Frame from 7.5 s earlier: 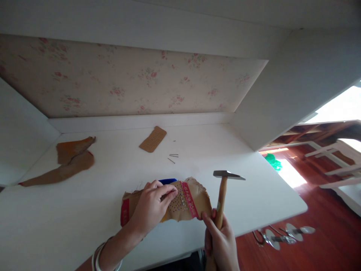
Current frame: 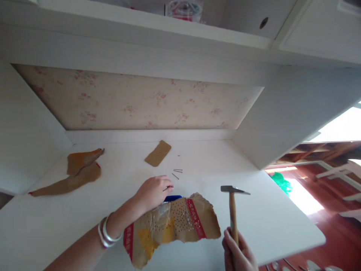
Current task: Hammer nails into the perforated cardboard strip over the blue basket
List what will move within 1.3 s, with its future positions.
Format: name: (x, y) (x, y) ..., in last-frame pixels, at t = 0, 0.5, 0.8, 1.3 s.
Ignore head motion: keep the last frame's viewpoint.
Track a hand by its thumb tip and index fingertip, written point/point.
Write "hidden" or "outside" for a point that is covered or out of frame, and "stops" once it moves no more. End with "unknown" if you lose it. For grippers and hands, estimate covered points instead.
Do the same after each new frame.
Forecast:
thin metal nail: (175, 176) (175, 176) (175, 178) (164, 183)
left hand: (173, 188)/(175, 192) (177, 177)/(177, 178) (176, 176)/(175, 179) (172, 182)/(174, 184)

